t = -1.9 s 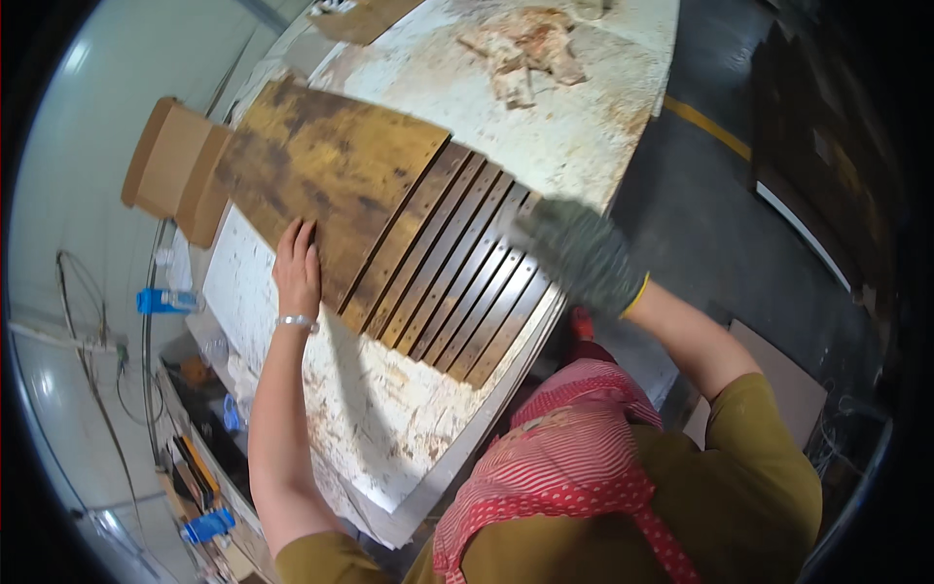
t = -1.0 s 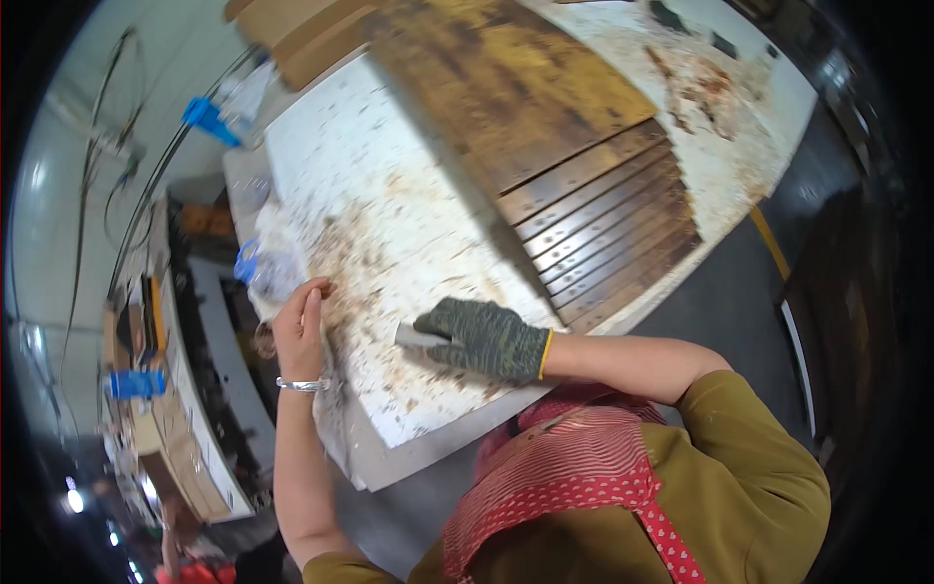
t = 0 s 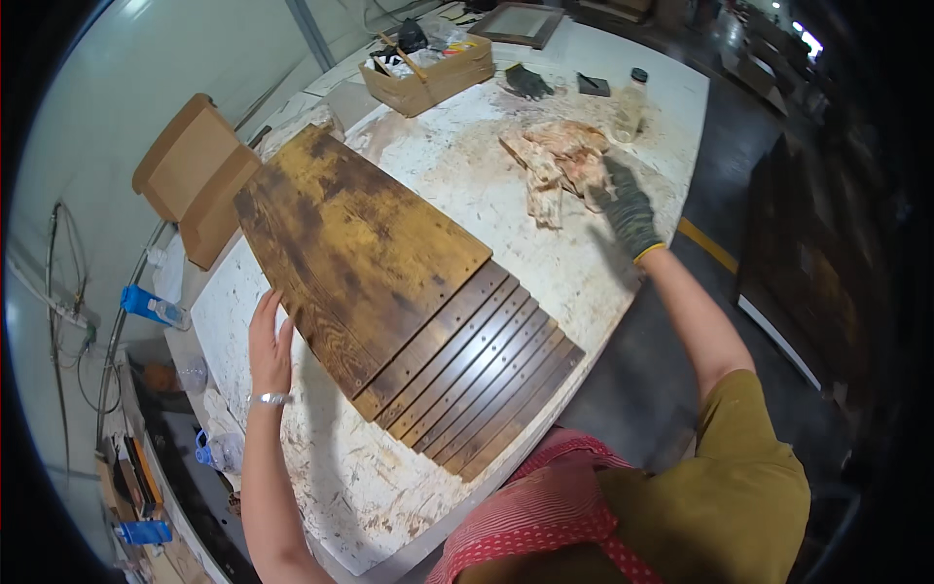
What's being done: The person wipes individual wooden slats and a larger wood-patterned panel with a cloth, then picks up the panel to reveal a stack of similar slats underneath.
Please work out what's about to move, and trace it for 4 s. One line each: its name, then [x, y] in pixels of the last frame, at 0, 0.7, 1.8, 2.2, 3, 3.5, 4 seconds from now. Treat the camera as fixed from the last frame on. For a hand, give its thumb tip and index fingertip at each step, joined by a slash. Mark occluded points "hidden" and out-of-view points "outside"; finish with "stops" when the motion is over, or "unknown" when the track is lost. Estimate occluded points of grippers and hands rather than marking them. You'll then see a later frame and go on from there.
stained beige cloth: [558, 166] [533, 201] [342, 363] [408, 445] [415, 368] [388, 389] [404, 405]
left hand: [289, 321]/[276, 294] [335, 295]/[323, 268] [343, 286]/[331, 261] stops
right hand: [589, 190]/[605, 161] [550, 252]/[543, 227] [358, 438]/[344, 427] [430, 421]/[407, 397] [437, 337]/[411, 320] [398, 371]/[381, 346] [378, 448]/[353, 427]

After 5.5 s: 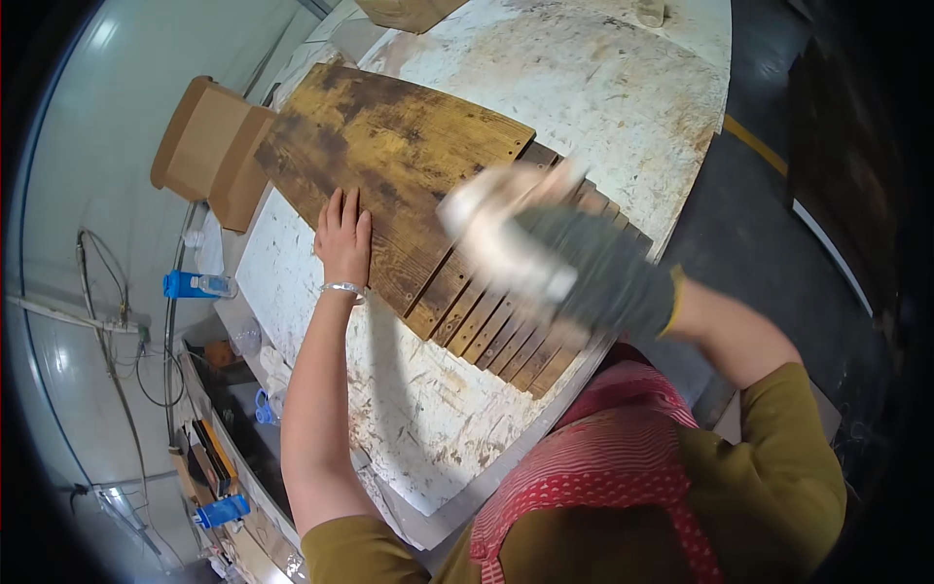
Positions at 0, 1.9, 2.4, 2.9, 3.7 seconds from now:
stained beige cloth: [508, 234] [620, 179] [611, 192] [546, 273] [486, 356]
right hand: [529, 258]/[519, 237] [638, 176]/[622, 172] [612, 175]/[591, 187] [571, 270]/[551, 274] [568, 374]/[524, 353]

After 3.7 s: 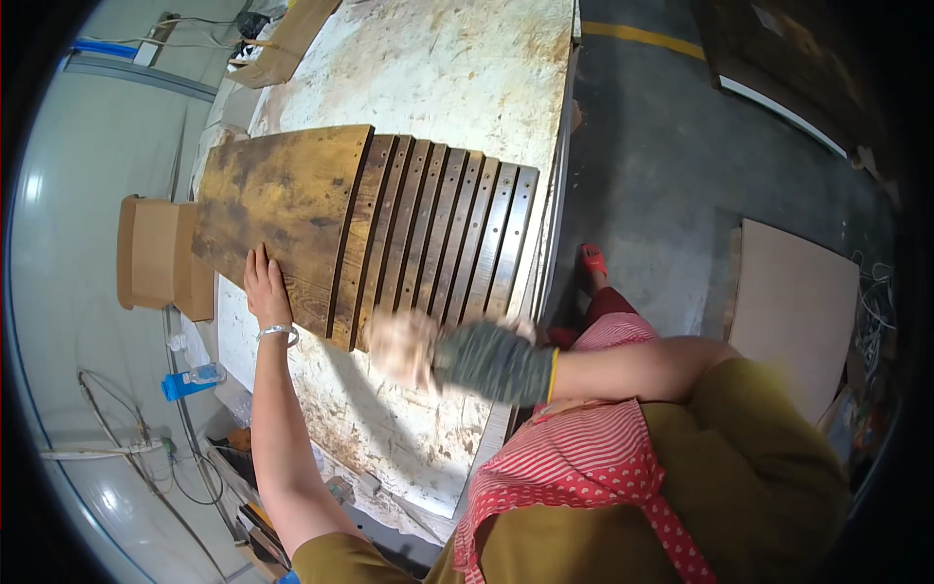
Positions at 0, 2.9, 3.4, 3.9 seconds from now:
stained beige cloth: [413, 347] [437, 355] [442, 287] [493, 164]
right hand: [505, 336]/[449, 331] [475, 345]/[445, 323] [501, 276]/[455, 251] [527, 189]/[501, 173]

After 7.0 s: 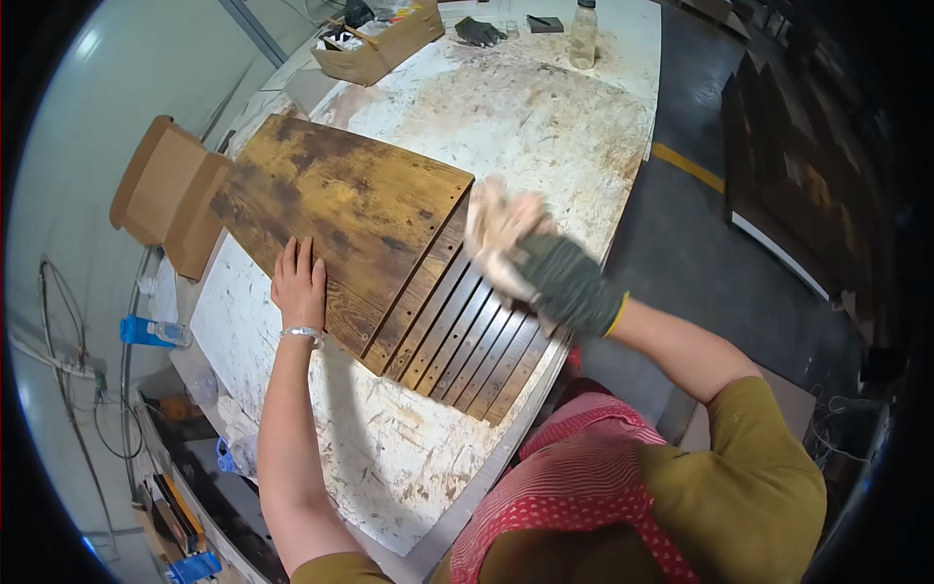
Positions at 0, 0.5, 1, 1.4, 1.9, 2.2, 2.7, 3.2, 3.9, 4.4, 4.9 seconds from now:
stack of wood-patterned panels: [382, 251] [382, 251] [382, 251] [365, 241] [384, 244] [389, 252] [399, 278] [387, 241] [490, 188] [503, 176] [498, 168]
stained beige cloth: [504, 237] [579, 164] [583, 87] stops
right hand: [525, 292]/[500, 260] [592, 155]/[586, 135] [420, 141]/[422, 139] [369, 164]/[361, 171] [432, 172]/[415, 179] [501, 206]/[483, 192] [530, 161]/[510, 144] [481, 205]/[462, 223] [592, 144]/[576, 172] [636, 156]/[626, 162] [631, 213]/[620, 215]

